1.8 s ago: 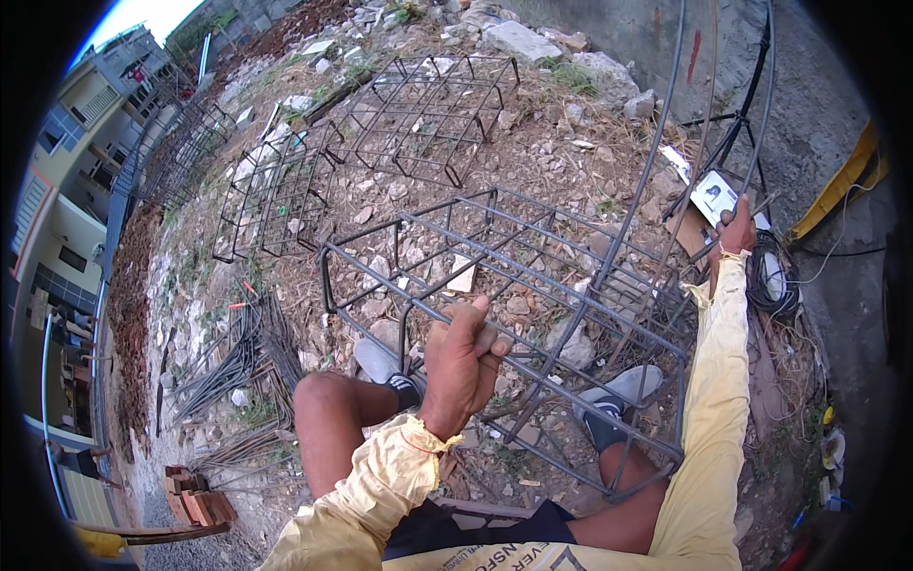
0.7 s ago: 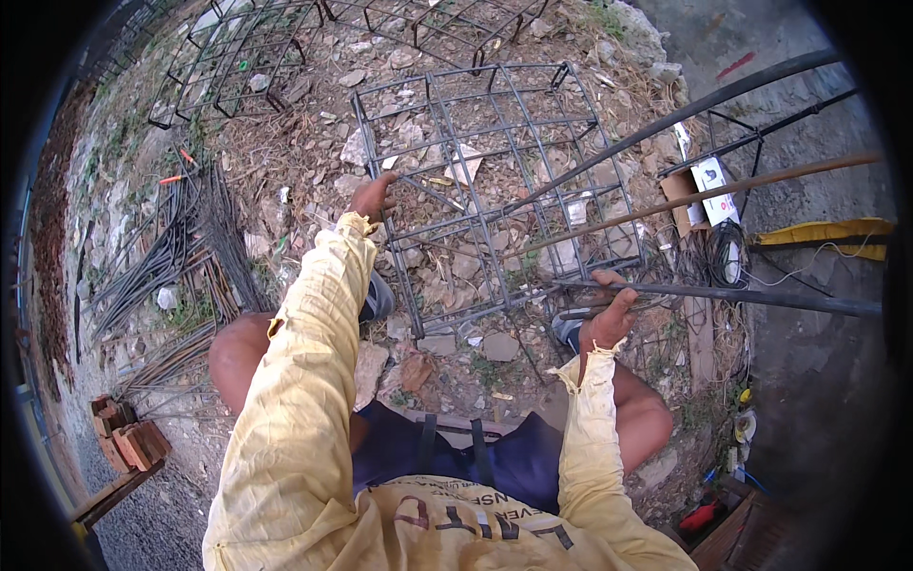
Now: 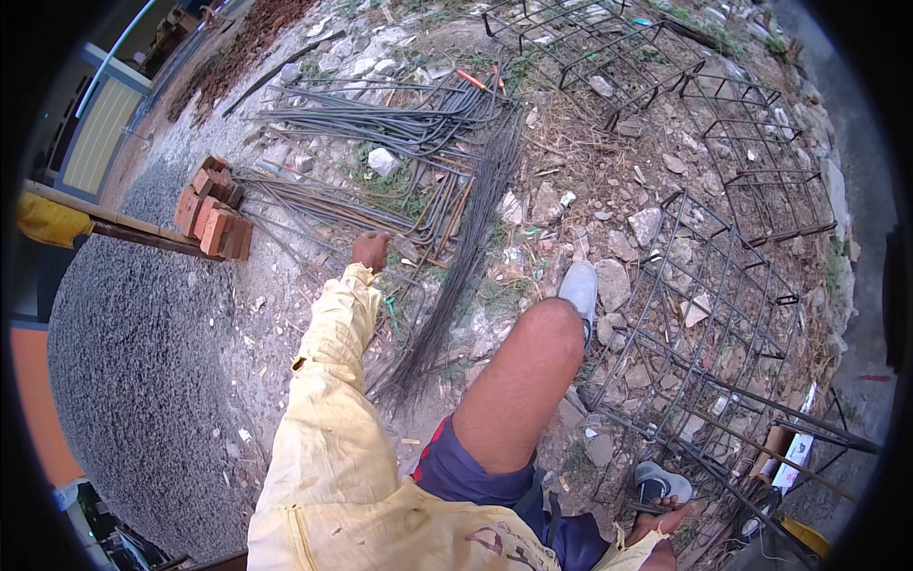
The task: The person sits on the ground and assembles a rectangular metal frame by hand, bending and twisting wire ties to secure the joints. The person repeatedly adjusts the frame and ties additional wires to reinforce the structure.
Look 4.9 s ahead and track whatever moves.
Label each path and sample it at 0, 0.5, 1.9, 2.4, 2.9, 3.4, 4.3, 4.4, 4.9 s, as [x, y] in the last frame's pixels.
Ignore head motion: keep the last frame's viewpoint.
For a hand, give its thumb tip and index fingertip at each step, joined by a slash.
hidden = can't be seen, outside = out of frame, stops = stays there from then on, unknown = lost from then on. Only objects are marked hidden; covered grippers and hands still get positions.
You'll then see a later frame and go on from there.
metal tying pincers: [645, 507] hidden hidden [636, 471] outside hidden hidden hidden [788, 349]
rusty L-shaped rebar rod: hidden [361, 231] [361, 270] [387, 162] [743, 492] outside [761, 521] [761, 510] [770, 196]
left hand: [381, 234]/[380, 238] [418, 247]/[415, 250] [348, 255]/[352, 259] [289, 195]/[297, 227] [714, 507]/[704, 513] outside [660, 524]/[657, 511] [668, 522]/[666, 509] [675, 472]/[687, 453]
right hand: [696, 498]/[677, 494] [648, 460]/[637, 466] [612, 486]/[604, 496] [614, 476]/[614, 481] [693, 565]/[682, 562] unknown

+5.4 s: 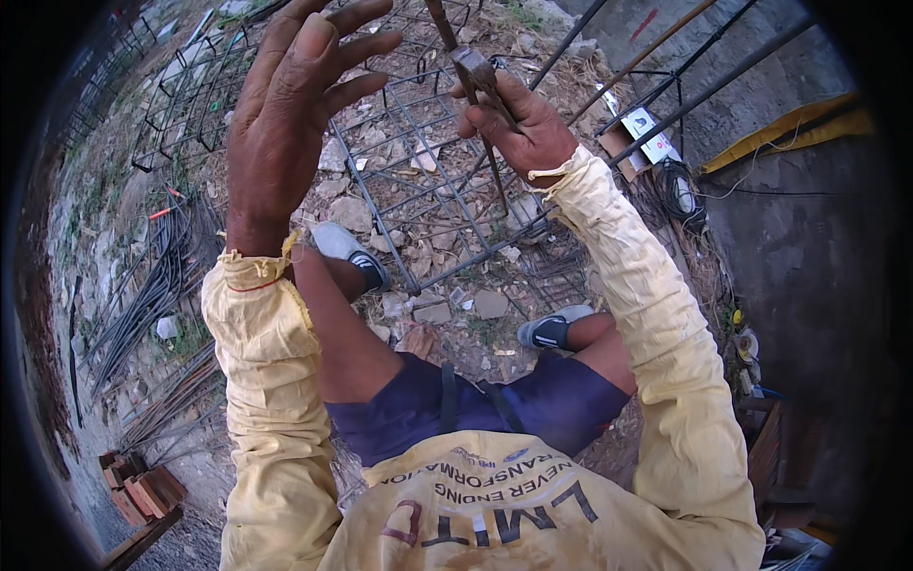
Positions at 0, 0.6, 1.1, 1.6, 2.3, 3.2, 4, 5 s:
metal tying pincers: [485, 89] [625, 159] [717, 302] [744, 282] [706, 283] [684, 274] [654, 264] [627, 265]
rusty L-shaped rebar rod: [478, 121] [595, 126] [633, 157] [632, 162] [597, 168] [584, 157] [603, 167] [597, 167]
left hand: [316, 24]/[354, 1] [654, 15]/[642, 40] [699, 77]/[675, 93] [688, 83]/[668, 107] [646, 77]/[638, 64] [620, 82]/[619, 73] [637, 76]/[628, 100] [620, 63]/[611, 108]
right hand: [470, 118]/[455, 84] [602, 169]/[614, 142] [705, 286]/[712, 272] [729, 270]/[736, 259] [694, 277]/[703, 269] [675, 272]/[685, 263] [648, 267]/[656, 253] [624, 272]/[630, 259]

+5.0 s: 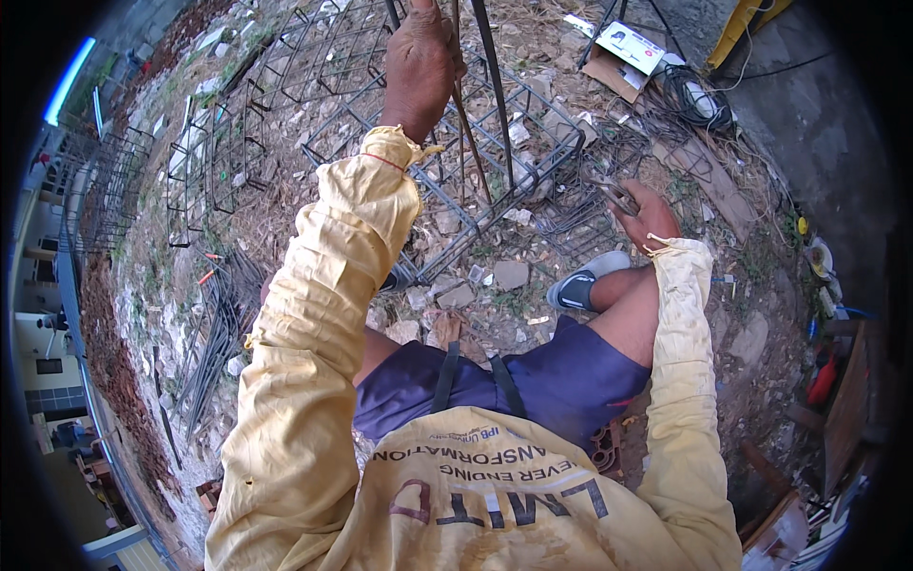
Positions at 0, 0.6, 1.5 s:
rusty L-shaped rebar rod: [461, 107] [450, 99] [415, 78]
left hand: outside/[439, 42] outside/[428, 26] outside/[335, 0]

